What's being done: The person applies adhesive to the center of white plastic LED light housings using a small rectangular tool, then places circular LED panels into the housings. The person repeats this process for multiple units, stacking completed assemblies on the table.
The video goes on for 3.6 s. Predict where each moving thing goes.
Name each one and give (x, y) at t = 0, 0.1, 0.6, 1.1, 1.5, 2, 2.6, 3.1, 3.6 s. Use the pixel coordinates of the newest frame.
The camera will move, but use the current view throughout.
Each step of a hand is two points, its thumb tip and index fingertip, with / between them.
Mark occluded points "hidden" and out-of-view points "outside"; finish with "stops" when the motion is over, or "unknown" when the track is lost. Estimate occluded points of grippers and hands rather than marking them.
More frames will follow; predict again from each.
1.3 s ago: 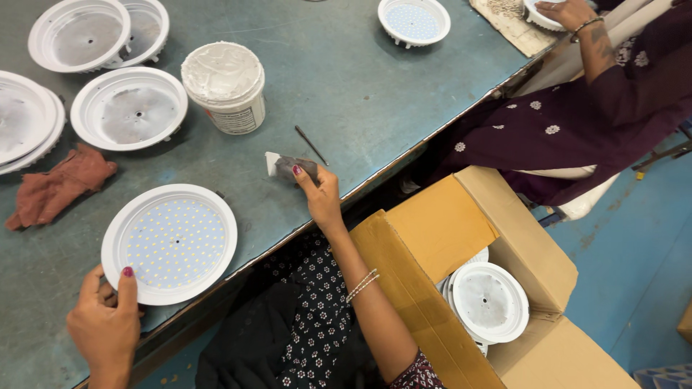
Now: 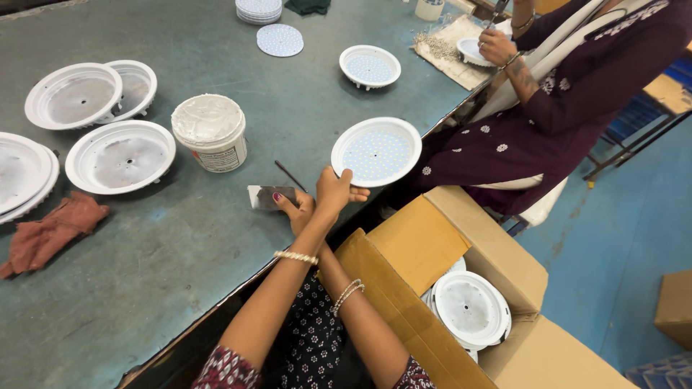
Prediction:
white round housing with LED panel: (376, 152) (370, 150) (337, 124) (333, 115) stops
small rectangular metal scraper: (270, 198) (271, 197) (268, 199) (268, 199) (267, 199) (274, 198) (201, 205) (172, 170) (141, 174)
left hand: (349, 169)/(349, 171) (347, 166)/(343, 168) (346, 148)/(312, 136) (365, 186)/(369, 182) (184, 233)/(197, 212) (60, 328)/(74, 329) (111, 316)/(128, 331) (129, 312)/(144, 328) (119, 318)/(137, 331)
right hand: (277, 196)/(274, 193) (278, 194)/(272, 190) (274, 195)/(270, 192) (273, 198)/(269, 198) (271, 200)/(265, 199) (278, 198)/(273, 197) (237, 193)/(233, 192) (219, 158)/(211, 165) (288, 214)/(286, 211)

